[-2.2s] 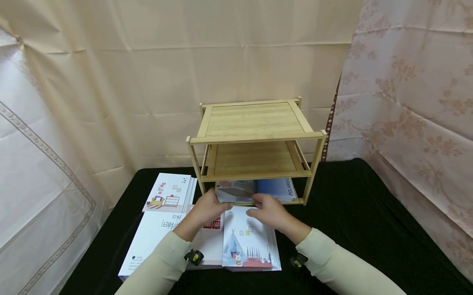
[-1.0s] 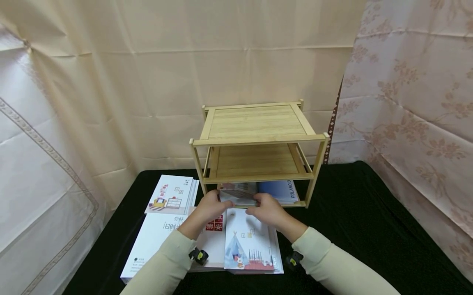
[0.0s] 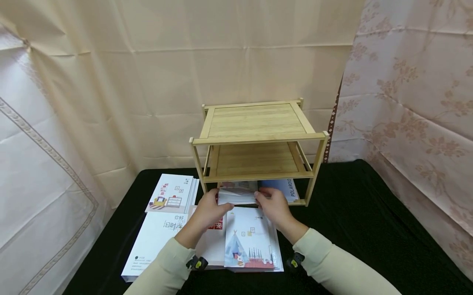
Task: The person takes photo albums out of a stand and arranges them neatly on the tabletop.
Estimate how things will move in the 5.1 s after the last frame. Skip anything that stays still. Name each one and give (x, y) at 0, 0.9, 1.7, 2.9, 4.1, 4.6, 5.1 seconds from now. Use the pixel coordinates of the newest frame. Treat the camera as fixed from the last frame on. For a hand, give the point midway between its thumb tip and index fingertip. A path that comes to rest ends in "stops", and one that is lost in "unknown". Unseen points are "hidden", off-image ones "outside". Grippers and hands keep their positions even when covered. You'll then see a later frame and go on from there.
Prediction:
white photo album with red spine and pink armchair picture: (238, 189) (240, 192) (242, 195) (256, 205) (278, 221) (292, 230) (302, 234)
left hand: (228, 196) (223, 198) (224, 201) (236, 213) (258, 223) (269, 230) (277, 232)
right hand: (258, 192) (259, 195) (261, 198) (271, 202) (295, 223) (308, 232) (319, 234)

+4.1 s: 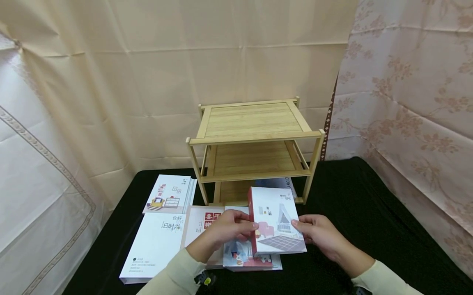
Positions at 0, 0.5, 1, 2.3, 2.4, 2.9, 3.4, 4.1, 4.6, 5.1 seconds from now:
white photo album with red spine and pink armchair picture: (276, 220) (290, 229) (299, 232) (303, 236) stops
left hand: (256, 222) (267, 229) (276, 231) (282, 238) (282, 238) (282, 236) (284, 238) (280, 230) (273, 214) (266, 200)
right hand: (293, 221) (306, 230) (317, 232) (320, 235) (320, 236) (319, 238) (320, 238) (318, 231) (308, 218) (294, 205)

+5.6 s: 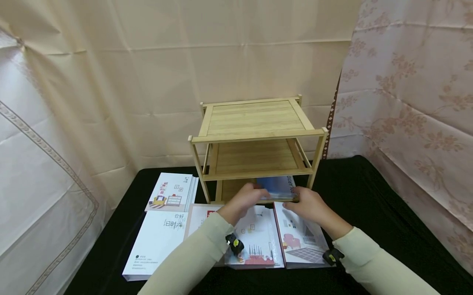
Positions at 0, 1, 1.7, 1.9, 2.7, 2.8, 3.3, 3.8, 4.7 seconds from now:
blue Polaroid photo album: (276, 186) (274, 185) (274, 186) (274, 186) (278, 189) (279, 190) (282, 197) (288, 208) (305, 222)
left hand: (265, 191) (268, 187) (267, 186) (267, 185) (261, 188) (262, 190) (265, 201) (271, 214) (285, 226)
right hand: (288, 198) (287, 189) (286, 190) (286, 191) (294, 188) (294, 189) (296, 196) (304, 207) (323, 221)

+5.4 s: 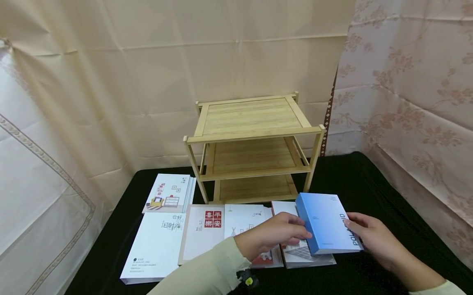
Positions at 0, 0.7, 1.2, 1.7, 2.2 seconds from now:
blue Polaroid photo album: (329, 223) (346, 221) (349, 223) stops
left hand: (309, 229) (325, 234) (329, 236) stops
right hand: (346, 216) (364, 213) (368, 215) stops

